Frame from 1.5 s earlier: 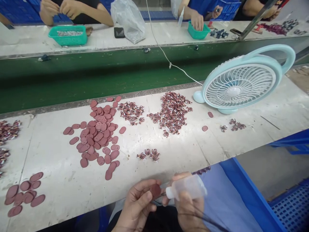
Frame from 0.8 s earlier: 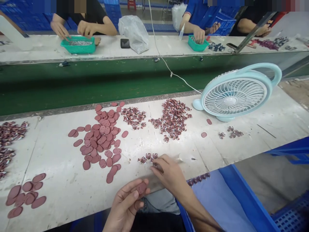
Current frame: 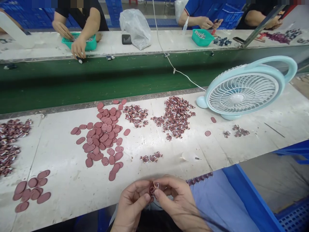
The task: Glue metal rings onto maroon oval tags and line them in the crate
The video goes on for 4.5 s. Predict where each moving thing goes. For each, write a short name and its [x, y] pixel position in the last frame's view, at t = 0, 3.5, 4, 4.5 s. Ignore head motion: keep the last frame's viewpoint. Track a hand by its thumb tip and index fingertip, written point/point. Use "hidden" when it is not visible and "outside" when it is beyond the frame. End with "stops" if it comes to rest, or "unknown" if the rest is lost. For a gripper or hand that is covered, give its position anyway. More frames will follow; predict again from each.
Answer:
maroon oval tag: [116, 168] [151, 191] stops

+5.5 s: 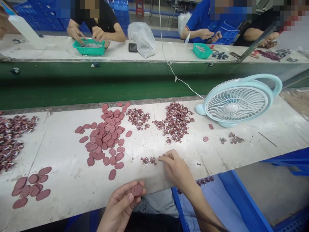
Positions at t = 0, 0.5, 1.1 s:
maroon oval tag: [137, 190] [141, 188] [148, 193]
metal ring with maroon straps: [161, 158] [158, 168] [151, 190]
left hand: [135, 189]/[136, 183] [140, 188]/[140, 181] [146, 197]/[143, 195]
right hand: [167, 162]/[158, 159] [159, 171]/[157, 169] [147, 197]/[143, 190]

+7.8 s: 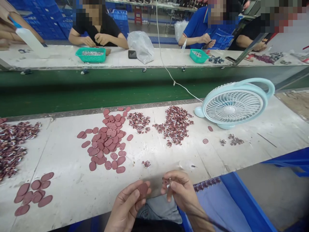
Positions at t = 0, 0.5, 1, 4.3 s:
clear plastic glue bottle: [186, 166] [186, 166] [186, 166] [192, 179]
maroon oval tag: [143, 189] [143, 191] [147, 196] hidden
metal ring with maroon straps: [167, 182] [163, 188] [150, 192] hidden
left hand: [142, 188]/[142, 181] [142, 192]/[141, 184] [147, 199]/[143, 194] [145, 206]/[145, 193]
right hand: [170, 182]/[163, 178] [156, 206]/[160, 187] [147, 208]/[148, 191] [194, 171]/[182, 171]

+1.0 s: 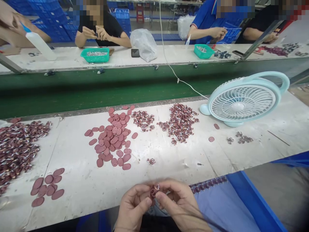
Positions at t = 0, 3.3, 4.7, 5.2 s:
clear plastic glue bottle: [193, 164] [198, 177] hidden hidden
left hand: [153, 196]/[149, 191] [151, 203]/[151, 190] [152, 207]/[156, 194] [151, 206]/[156, 194]
right hand: [153, 204]/[154, 188] [200, 169]/[188, 169] unknown

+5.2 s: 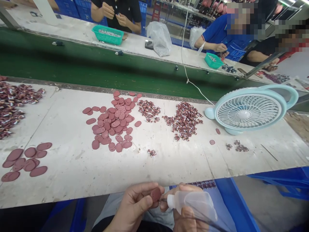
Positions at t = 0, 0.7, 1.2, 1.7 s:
maroon oval tag: [155, 195] [153, 191] [138, 186] [140, 191]
metal ring with maroon straps: [152, 153] [152, 153] [152, 154] [162, 185]
left hand: [154, 195]/[158, 185] [152, 191]/[152, 182] [137, 187]/[137, 179] [140, 194]/[139, 183]

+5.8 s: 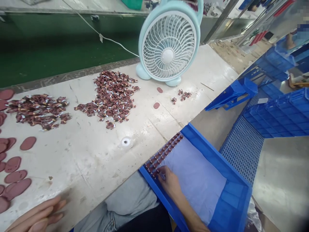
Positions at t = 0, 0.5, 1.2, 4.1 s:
clear plastic glue bottle: [127, 142] [127, 142] [134, 138] [137, 139]
bunch of strapped metal rings: [114, 112] [114, 112] [119, 114] [84, 168]
right hand: [160, 175]/[159, 171] [133, 158]/[141, 134] [127, 142]/[127, 134] [125, 144]/[131, 135]

